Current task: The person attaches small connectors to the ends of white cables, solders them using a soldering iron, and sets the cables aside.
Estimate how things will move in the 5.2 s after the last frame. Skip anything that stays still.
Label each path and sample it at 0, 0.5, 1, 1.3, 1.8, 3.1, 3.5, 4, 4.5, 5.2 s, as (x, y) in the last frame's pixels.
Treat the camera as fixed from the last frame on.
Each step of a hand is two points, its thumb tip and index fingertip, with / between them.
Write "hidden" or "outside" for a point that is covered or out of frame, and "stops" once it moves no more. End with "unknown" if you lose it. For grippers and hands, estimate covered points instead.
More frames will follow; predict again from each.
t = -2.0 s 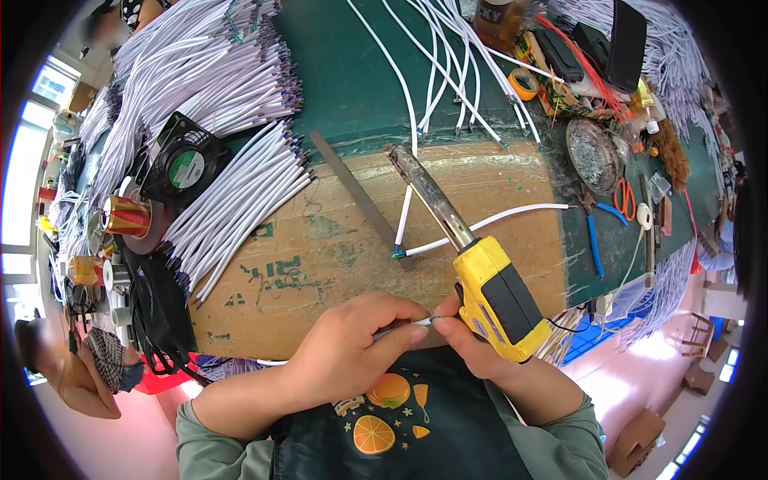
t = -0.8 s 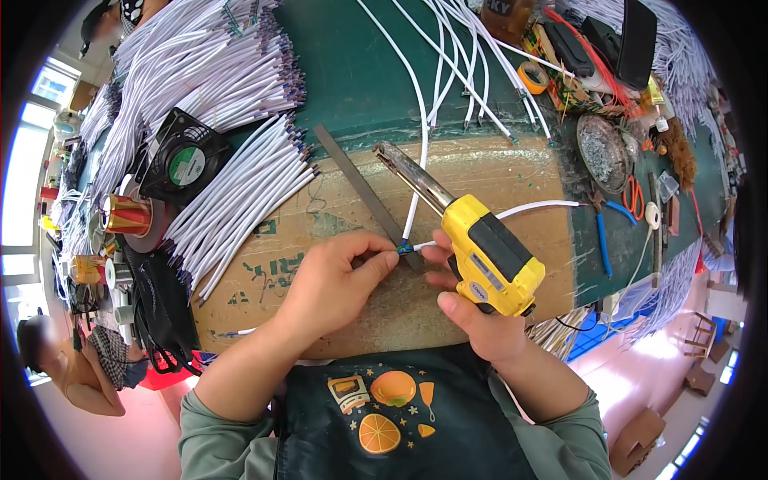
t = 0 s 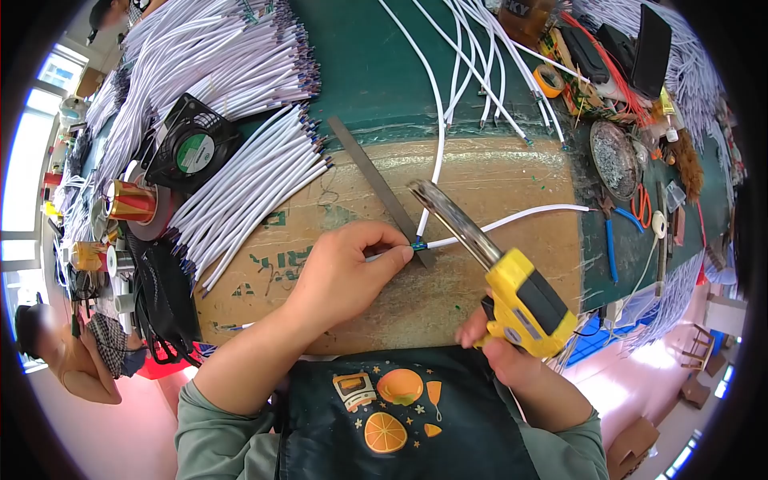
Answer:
yellow soldering gun: (518, 292) (517, 337) (515, 333) (517, 330) (518, 330) (597, 336) (523, 220) (499, 220) (494, 230) (525, 330)
long white cable: (438, 98) (438, 98) (438, 98) (438, 98) (438, 98) (438, 156) (449, 168) (463, 157) (465, 161) (469, 168)
short white cable: (509, 218) (509, 218) (509, 218) (509, 218) (509, 218) (543, 281) (438, 227) (563, 210) (551, 215) (512, 228)
short white cable: (250, 325) (251, 323) (251, 324) (252, 324) (250, 325) (330, 369) hidden hidden hidden hidden
left hand: (405, 255)/(399, 248) (404, 251)/(400, 251) (404, 254)/(400, 252) (405, 254)/(401, 252) (404, 253)/(400, 253) (476, 365)/(476, 355) (401, 244)/(394, 248) (417, 261)/(410, 270) (413, 260)/(408, 264) (414, 258)/(410, 262)
right hand: (480, 349)/(478, 293) (483, 374)/(485, 359) (487, 369)/(486, 363) (485, 370)/(487, 345) (492, 372)/(490, 332) (547, 389)/(555, 314) (489, 283)/(492, 205) (484, 291)/(469, 213) (479, 303)/(468, 221) (506, 376)/(497, 344)

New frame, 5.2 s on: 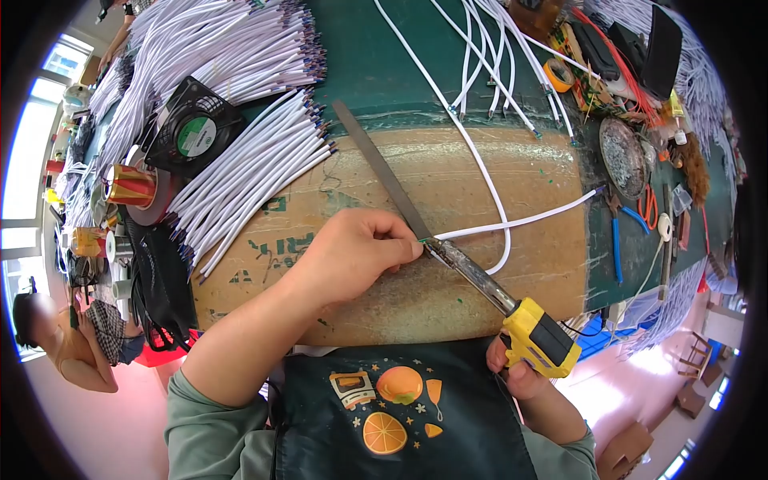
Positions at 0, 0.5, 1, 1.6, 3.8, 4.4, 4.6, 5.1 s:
yellow soldering gun: (529, 328) (529, 323) (537, 323) (616, 270) (627, 276) (624, 274) stops
long white cable: hidden hidden hidden hidden (446, 14) (446, 14) (445, 4) (405, 17)
right hand: (508, 374)/(499, 341) (511, 371)/(500, 334) (523, 370)/(508, 326) (606, 308)/(586, 263) (613, 302)/(599, 261) (609, 302)/(597, 262) (608, 301)/(598, 261) (602, 300)/(595, 262)

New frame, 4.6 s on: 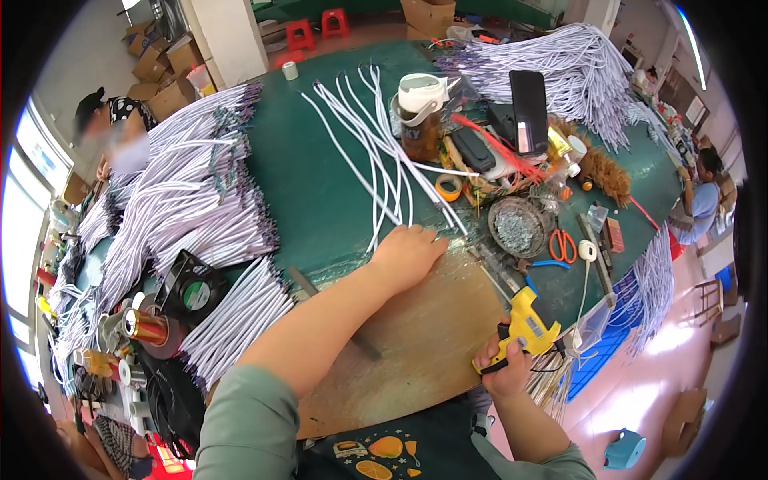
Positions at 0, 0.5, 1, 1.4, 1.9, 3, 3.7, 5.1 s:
yellow soldering gun: (526, 317) (525, 316) (523, 316) (520, 315) (519, 314) (417, 350) (425, 347) (424, 345)
long white cable: (350, 163) (318, 206) (315, 222) stops
left hand: (427, 258)/(438, 246) (348, 347)/(366, 336) (355, 372)/(373, 358) (292, 315)/(291, 303) (265, 300)/(261, 296) (384, 397)/(382, 392) stops
right hand: (516, 343)/(504, 319) (511, 345)/(501, 320) (511, 342)/(501, 318) (512, 340)/(500, 317) (504, 341)/(497, 318) (394, 390)/(396, 376) (393, 386)/(397, 376) (394, 390)/(401, 359)

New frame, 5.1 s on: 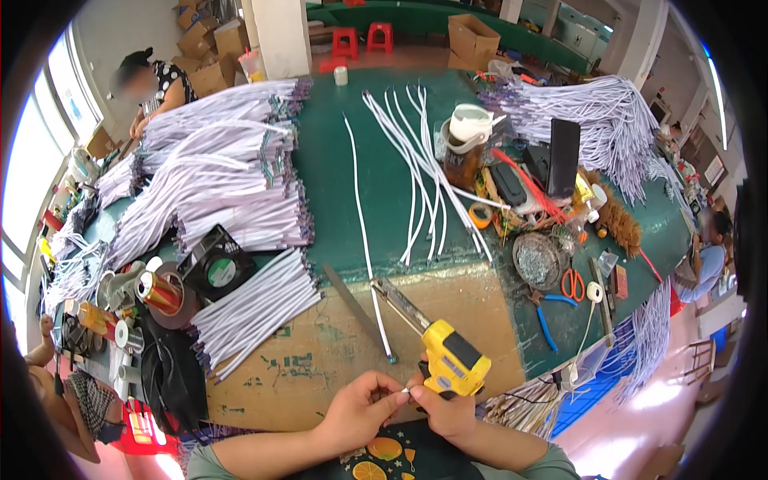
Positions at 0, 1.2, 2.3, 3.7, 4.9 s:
yellow soldering gun: (449, 352) (442, 345) (442, 339) (473, 410) (477, 408)
short white cable: (402, 391) (373, 362) (364, 360) (283, 388) (283, 388)
left hand: (404, 395)/(398, 392) (373, 366)/(370, 365) (384, 359)/(378, 359) stops
right hand: (414, 391)/(424, 363) (412, 382)/(419, 347) (413, 378)/(419, 345) (454, 438)/(448, 413) (462, 434)/(454, 412)

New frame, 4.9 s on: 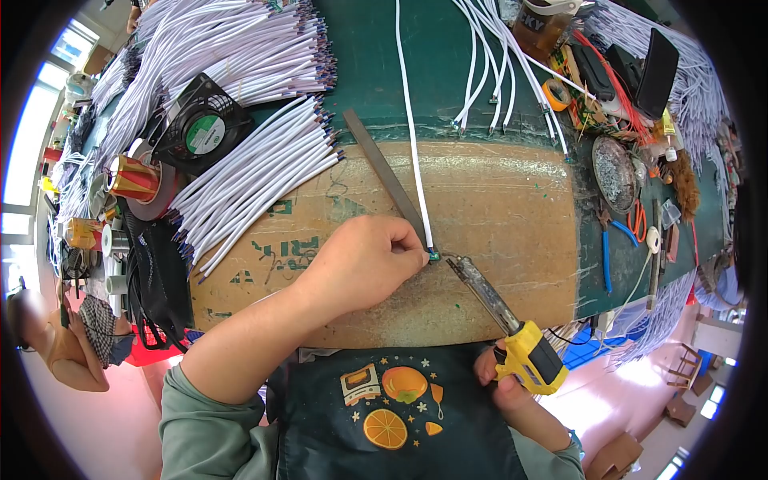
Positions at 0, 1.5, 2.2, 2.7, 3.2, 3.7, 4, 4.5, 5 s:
yellow soldering gun: (527, 352) (511, 319) (528, 332) (527, 328) (528, 329) (541, 318) (536, 293) (487, 182) (685, 269)
long white cable: (409, 114) (482, 166) (476, 163) (475, 164) (476, 165) (483, 169) (495, 178) (392, 165) (408, 60)
short white cable: (271, 295) (256, 312) (256, 310) (257, 310) (255, 310) (244, 313) (216, 338) (277, 236) (401, 86)
left hand: (420, 260)/(410, 258) (415, 248)/(408, 249) (414, 247)/(408, 252) (416, 245)/(409, 250) (416, 247)/(409, 251) (408, 251)/(404, 252) (355, 376)/(374, 352) (380, 344)/(402, 313) (256, 94)/(253, 57)
right hand: (502, 385)/(495, 348) (475, 357)/(480, 314) (503, 371)/(498, 365) (501, 370)/(497, 335) (507, 370)/(499, 337) (531, 358)/(510, 305) (522, 345)/(493, 277) (483, 250)/(443, 181) (671, 293)/(655, 241)

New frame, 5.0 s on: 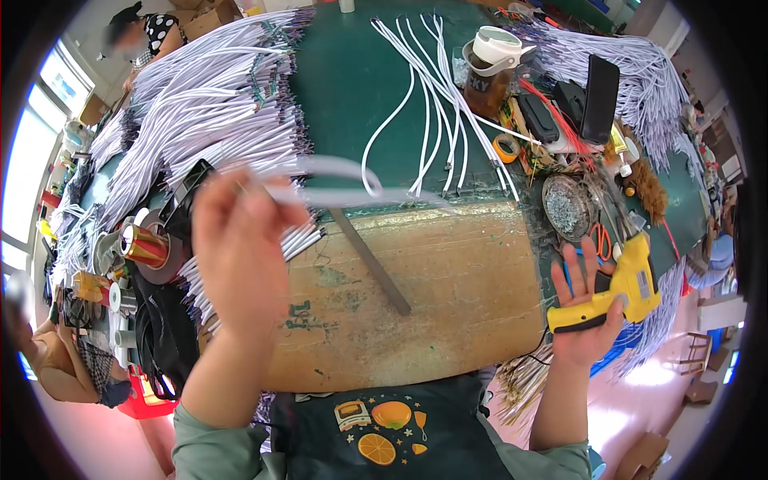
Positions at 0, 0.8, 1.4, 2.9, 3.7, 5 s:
yellow soldering gun: (631, 276) (564, 328) (554, 339) (421, 288) (518, 300) (481, 310)
long white cable: (366, 156) (382, 188) (397, 174) (339, 132) (341, 164) (349, 182)
short white cable: (354, 197) (475, 352) (472, 335) (512, 262) (472, 269) (476, 267)
left hand: (263, 211)/(256, 178) (454, 348)/(463, 334) (471, 329)/(469, 310) (387, 311)/(384, 300) (396, 309)/(392, 289) (376, 355)/(374, 351)
right hand: (619, 300)/(598, 260) (550, 362)/(527, 324) (543, 367)/(527, 339) (414, 335)/(419, 266) (509, 332)/(491, 302) (442, 351)/(449, 317)

